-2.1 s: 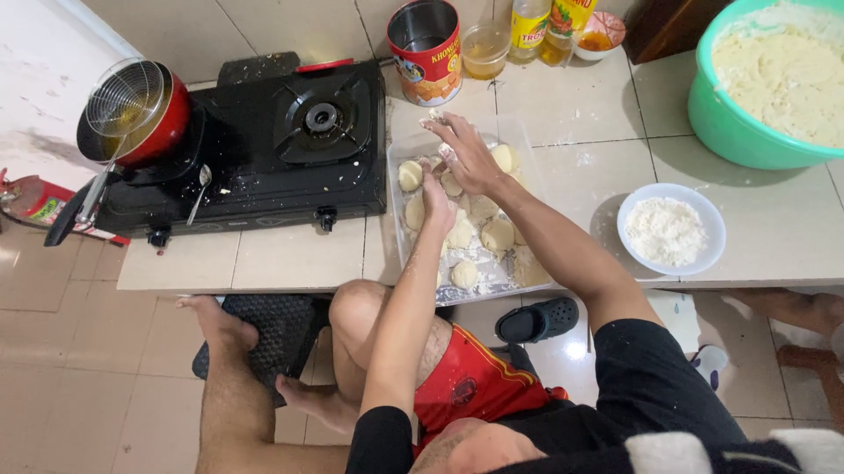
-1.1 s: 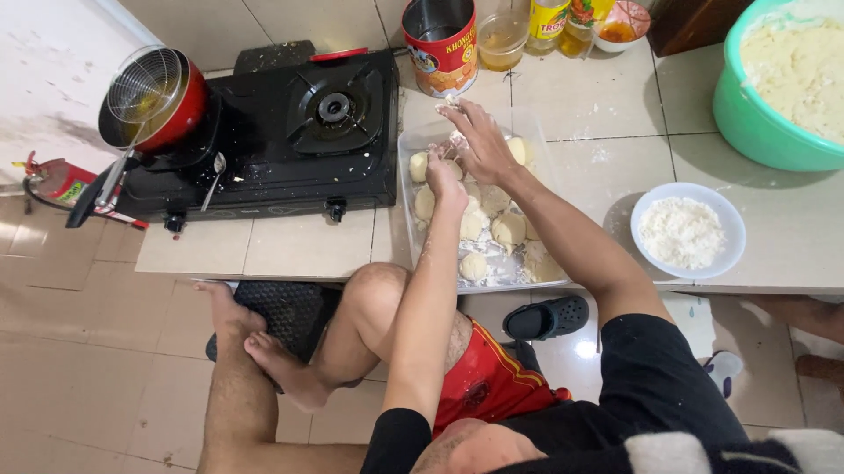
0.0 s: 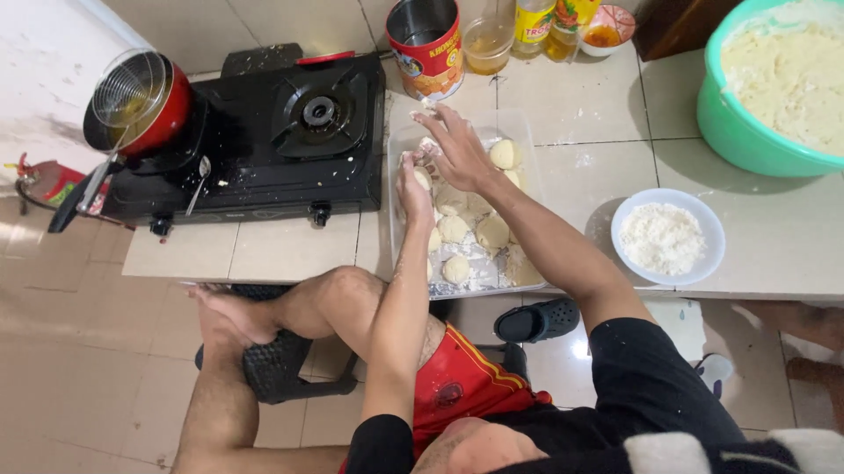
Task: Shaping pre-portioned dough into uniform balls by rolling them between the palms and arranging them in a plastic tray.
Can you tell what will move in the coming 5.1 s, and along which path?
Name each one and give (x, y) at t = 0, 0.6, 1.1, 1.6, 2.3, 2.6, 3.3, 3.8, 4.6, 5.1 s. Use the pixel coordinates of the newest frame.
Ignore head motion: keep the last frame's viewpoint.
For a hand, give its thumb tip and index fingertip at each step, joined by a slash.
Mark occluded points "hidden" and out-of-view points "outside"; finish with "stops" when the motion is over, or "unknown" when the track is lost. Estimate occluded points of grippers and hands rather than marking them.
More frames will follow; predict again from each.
pale dough ball: (421, 179) (416, 179) (424, 183) (441, 177) hidden hidden hidden hidden hidden hidden
left hand: (404, 155)/(417, 154) (402, 157)/(410, 155) (415, 158)/(426, 158) (415, 169)/(421, 163) (414, 163)/(442, 153) (412, 164)/(439, 154) (402, 171)/(430, 158) (399, 158)/(433, 144) (396, 149)/(430, 132) (378, 150)/(403, 121)
right hand: (424, 145)/(411, 117) (424, 150)/(413, 123) (424, 150)/(413, 126) (436, 148)/(415, 125) (427, 146)/(408, 131) (427, 145)/(408, 142) (419, 155)/(403, 144) (413, 154)/(400, 128) (418, 162)/(400, 135) (402, 171)/(391, 137)

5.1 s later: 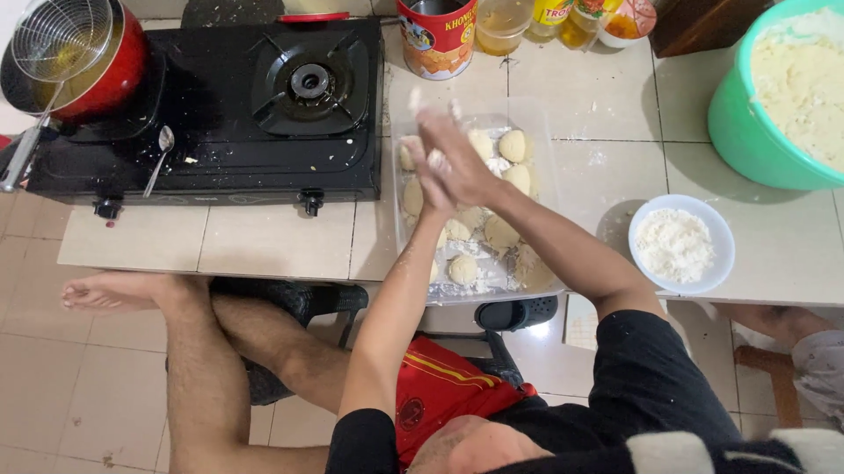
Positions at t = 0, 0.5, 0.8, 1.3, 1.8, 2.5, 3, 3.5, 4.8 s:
left hand: (392, 135)/(419, 103) (391, 144)/(428, 113) (384, 148)/(421, 117) (379, 152)/(411, 125) (414, 133)/(436, 106) (397, 133)/(423, 113) (392, 131)/(425, 107) (411, 127)/(439, 119) (403, 133)/(432, 112)
right hand: (422, 161)/(408, 121) (436, 145)/(417, 116) (431, 167)/(409, 130) (435, 150)/(425, 106) (435, 158)/(425, 113) (426, 166)/(412, 126) (430, 149)/(420, 102) (451, 141)/(427, 104) (434, 151)/(424, 113)

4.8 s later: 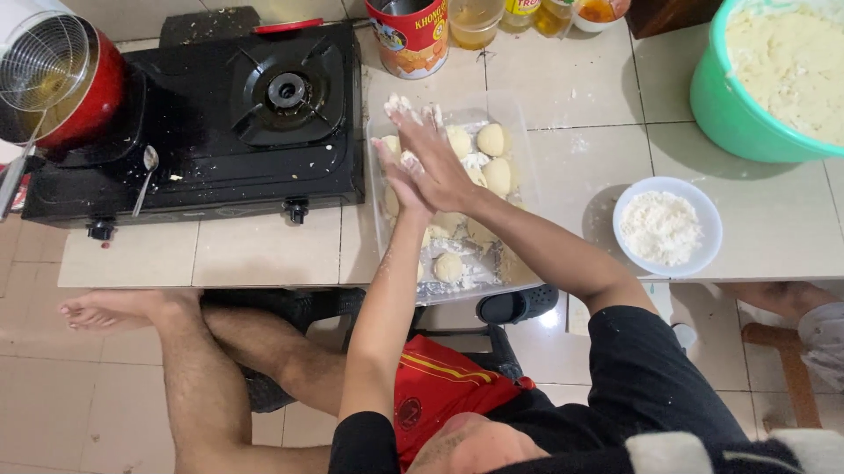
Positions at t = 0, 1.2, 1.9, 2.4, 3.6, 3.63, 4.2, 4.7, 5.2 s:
left hand: (377, 135)/(406, 111) (397, 136)/(444, 111) (448, 141)/(445, 117) (429, 139)/(454, 116) (346, 156)/(383, 110) (347, 156)/(384, 109) (370, 142)/(420, 112) (373, 151)/(414, 120) (351, 154)/(388, 105)
right hand: (404, 151)/(392, 114) (461, 96)/(469, 56) (471, 121)/(468, 72) (482, 116)/(478, 62) (406, 154)/(399, 109) (403, 162)/(391, 117) (418, 138)/(412, 84) (412, 138)/(400, 94) (416, 137)/(405, 93)

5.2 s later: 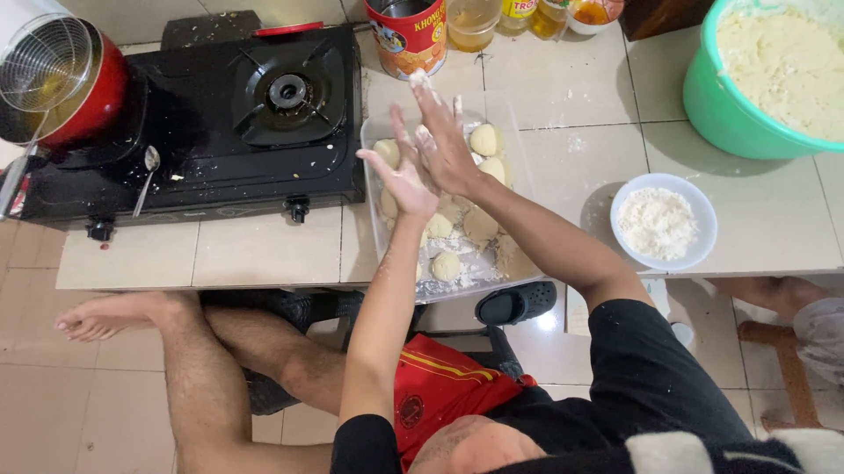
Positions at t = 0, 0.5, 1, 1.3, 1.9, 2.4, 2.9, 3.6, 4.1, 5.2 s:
pale dough ball: hidden hidden (452, 147) (416, 153) (418, 161) (449, 145) (421, 160) (427, 171) (416, 165) (422, 166)
left hand: (355, 153)/(391, 106) (383, 146)/(417, 108) (444, 139)/(446, 116) (407, 134)/(412, 126) (389, 134)/(423, 141) (369, 142)/(405, 119) (393, 145)/(413, 142) (382, 143)/(425, 133) (399, 131)/(409, 135) (404, 128)/(418, 159)
right hand: (419, 137)/(408, 94) (431, 127)/(426, 81) (493, 88)/(492, 47) (470, 97)/(466, 58) (463, 102)/(439, 76) (475, 96)/(449, 87) (448, 138)/(428, 104) (446, 124)/(436, 96) (508, 83)/(507, 60) (505, 92)/(454, 61)

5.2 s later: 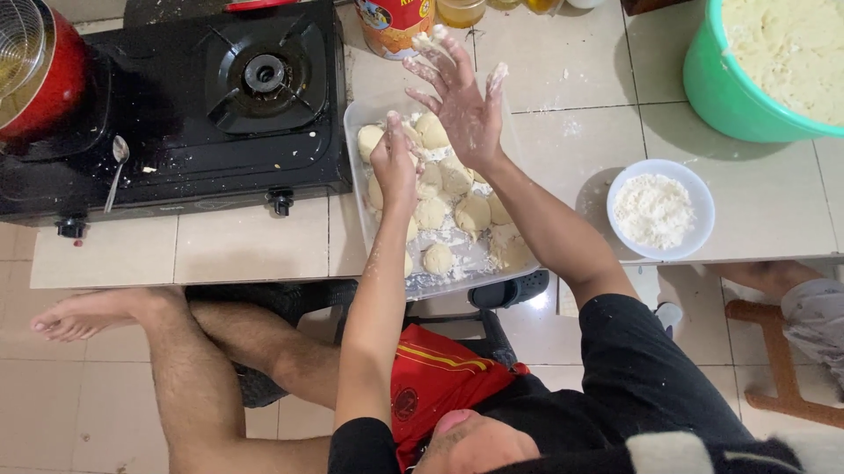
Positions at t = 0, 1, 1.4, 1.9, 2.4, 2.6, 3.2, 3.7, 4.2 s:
pale dough ball: (410, 155) (434, 171) (442, 245) (461, 282) (411, 147) (440, 128) (422, 140) (406, 151) (442, 143)
left hand: (390, 114)/(406, 148) (452, 169)/(457, 174) (474, 249)/(480, 239) (486, 287)/(489, 292) (341, 162)/(400, 134) (353, 152)/(410, 128) (390, 142)/(416, 133) (351, 139)/(398, 114) (375, 137)/(427, 127)
right hand: (498, 76)/(443, 41) (473, 81)/(451, 39) (468, 73)/(451, 42) (449, 76)/(439, 48) (414, 120)/(386, 109) (461, 73)/(436, 86) (396, 158)/(374, 117) (417, 121)/(395, 98) (455, 88)/(436, 76)

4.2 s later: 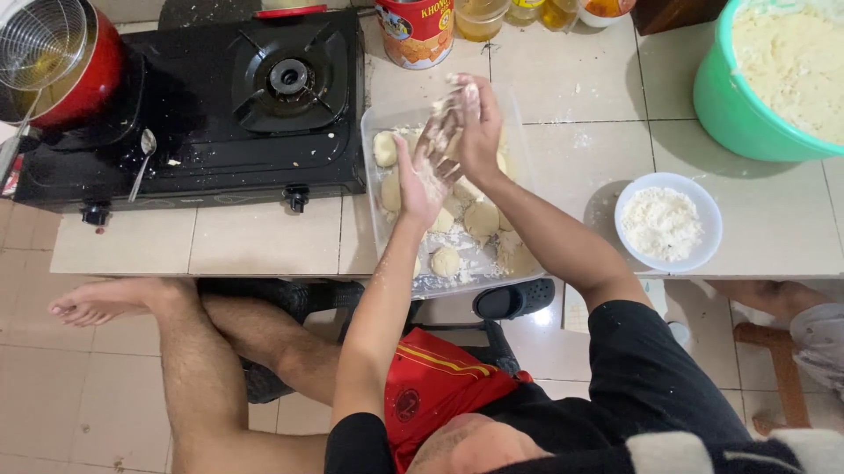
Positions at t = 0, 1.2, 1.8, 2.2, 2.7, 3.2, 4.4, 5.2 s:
pale dough ball: (456, 144) (426, 156) (438, 159) (438, 163) (429, 161) (443, 153) (433, 163) (424, 154)
left hand: (392, 137)/(442, 130) (376, 142)/(419, 125) (429, 143)/(433, 129) (401, 140)/(449, 121) (390, 140)/(428, 130) (387, 138)/(429, 120) (399, 136)/(434, 126) (410, 137)/(416, 115)
right hand: (471, 91)/(454, 80) (438, 112)/(416, 100) (464, 99)/(447, 72) (446, 108)/(427, 93) (441, 108)/(413, 109) (449, 104)/(428, 116) (438, 113)/(415, 112) (440, 109)/(417, 96)

